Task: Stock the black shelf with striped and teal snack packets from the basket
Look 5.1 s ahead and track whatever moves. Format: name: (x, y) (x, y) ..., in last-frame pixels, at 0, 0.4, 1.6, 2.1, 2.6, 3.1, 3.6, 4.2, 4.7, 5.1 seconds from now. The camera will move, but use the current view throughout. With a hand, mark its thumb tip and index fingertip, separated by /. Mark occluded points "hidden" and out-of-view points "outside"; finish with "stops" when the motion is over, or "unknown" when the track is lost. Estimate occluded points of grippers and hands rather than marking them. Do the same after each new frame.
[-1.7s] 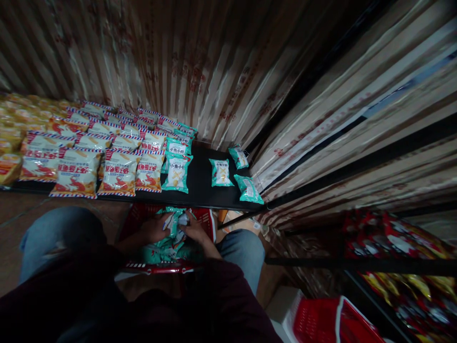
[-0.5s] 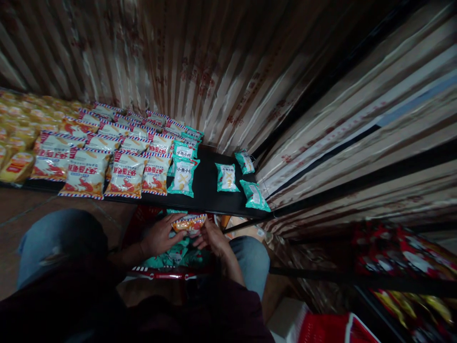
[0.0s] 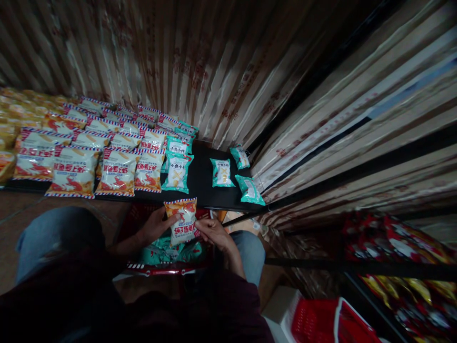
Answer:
striped white and orange snack packet: (181, 220) (182, 226) (188, 216) (182, 218) (179, 224) (191, 218) (177, 223) (164, 231) (164, 224) (153, 203)
left hand: (181, 217)/(181, 212) (183, 215)/(183, 211) (176, 216)/(177, 208) (174, 210)/(176, 204) (174, 215)/(174, 208) (173, 212)/(170, 211) (161, 215)/(170, 208) (160, 213)/(169, 215) (166, 215)/(164, 208) (147, 191)/(147, 194)
right hand: (195, 223)/(202, 237) (191, 223)/(185, 214) (212, 211)/(201, 208) (199, 222)/(196, 215) (196, 220)/(190, 220) (195, 227)/(196, 212) (191, 243)/(177, 230) (163, 254)/(175, 224) (167, 221)/(166, 214) (161, 200)/(164, 192)

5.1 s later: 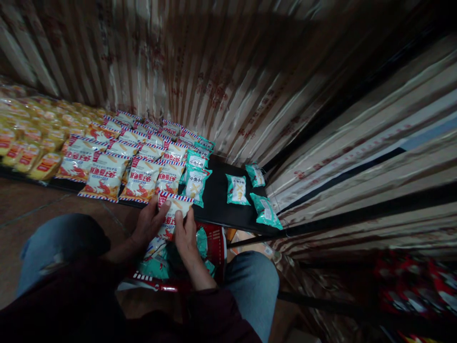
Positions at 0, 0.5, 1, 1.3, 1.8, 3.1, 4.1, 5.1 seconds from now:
striped white and orange snack packet: (172, 214) (170, 193) (170, 190) (171, 191) (168, 187) (169, 182) stops
left hand: (169, 203)/(167, 205) (159, 197)/(156, 183) (163, 200)/(157, 183) (162, 201)/(159, 185) (159, 197)/(156, 184) (161, 191)/(157, 175) (162, 190)/(155, 173) (164, 188)/(164, 173)
right hand: (179, 212)/(181, 204) (176, 192)/(178, 187) (174, 191)/(180, 183) (173, 191)/(181, 183) (173, 187)/(178, 180) (174, 181)/(181, 175) (168, 182)/(186, 174) (173, 183)/(184, 172)

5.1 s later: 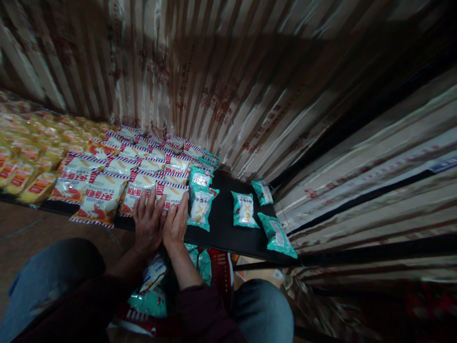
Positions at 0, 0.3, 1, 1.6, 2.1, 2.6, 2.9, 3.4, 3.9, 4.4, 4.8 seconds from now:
left hand: (164, 212)/(164, 195) (165, 211)/(164, 194) (179, 221)/(180, 204) (173, 210)/(174, 193) (173, 209)/(172, 191) (173, 208)/(172, 191) (174, 211)/(171, 193) (161, 213)/(159, 194) (104, 206)/(91, 192) (116, 197)/(104, 185) (123, 198)/(109, 185)
right hand: (174, 206)/(186, 192) (173, 207)/(186, 192) (207, 212)/(222, 202) (199, 209)/(216, 200) (196, 206)/(212, 198) (194, 204)/(209, 197) (191, 205)/(211, 197) (192, 213)/(204, 198) (147, 218)/(151, 201) (150, 217)/(155, 199) (151, 212)/(157, 194)

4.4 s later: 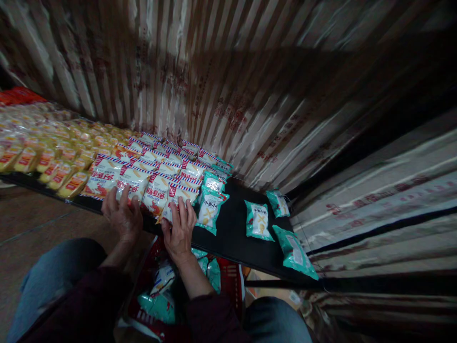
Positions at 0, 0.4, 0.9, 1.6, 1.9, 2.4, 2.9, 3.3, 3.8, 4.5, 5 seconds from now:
left hand: (137, 198)/(127, 187) (142, 200)/(131, 187) (143, 201)/(127, 187) (142, 201)/(126, 187) (142, 202)/(126, 188) (163, 210)/(157, 193) (165, 212)/(164, 196) (164, 210)/(164, 195) (165, 210)/(164, 195) (165, 212)/(163, 196) (188, 258)/(205, 249)
right hand: (166, 220)/(171, 203) (166, 216)/(173, 199) (166, 216)/(173, 198) (165, 221)/(173, 202) (164, 224)/(174, 204) (168, 222)/(175, 203) (169, 222)/(175, 204) (170, 219)/(177, 202) (169, 220)/(176, 201) (169, 228)/(175, 207) (186, 255)/(191, 235)

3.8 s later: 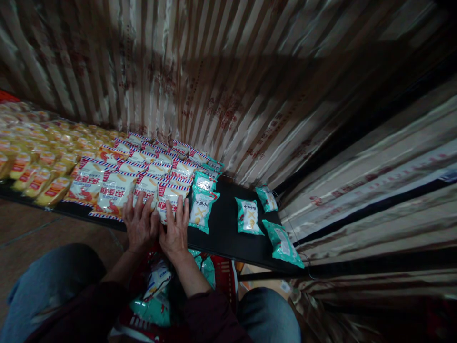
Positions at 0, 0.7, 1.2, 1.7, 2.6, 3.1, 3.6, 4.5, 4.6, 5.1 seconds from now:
striped white and orange snack packet: (158, 279) (158, 279) hidden hidden (175, 276) (180, 285) (187, 289) (183, 294) (186, 285) (198, 270)
left hand: (156, 212)/(154, 197) (155, 214)/(153, 198) (180, 258)/(196, 248) (181, 281)/(186, 270) (182, 261)/(182, 263) (186, 259)/(185, 266) unknown
right hand: (160, 221)/(166, 202) (160, 230)/(166, 208) (178, 255)/(182, 235) (185, 301)/(183, 277) (188, 271)/(185, 264) (194, 276)/(190, 277) (206, 282)/(204, 278) (188, 287)/(185, 277) (193, 281)/(189, 272) (205, 267)/(203, 260)

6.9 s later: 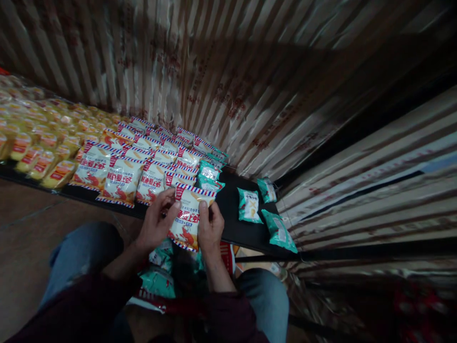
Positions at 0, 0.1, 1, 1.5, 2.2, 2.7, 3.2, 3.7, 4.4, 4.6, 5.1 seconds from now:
striped white and orange snack packet: (191, 216) (205, 219) (185, 216) (172, 197) (159, 200) (155, 188) (135, 182) (146, 183) (150, 186) stops
left hand: (179, 203)/(178, 194) (191, 219)/(192, 203) unknown
right hand: (203, 203)/(198, 208) (217, 206)/(211, 209) (180, 246)/(197, 214) (171, 221)/(183, 200) (156, 213)/(165, 197) (153, 198)/(158, 187) (165, 204)/(164, 188) (167, 201)/(173, 185) stops

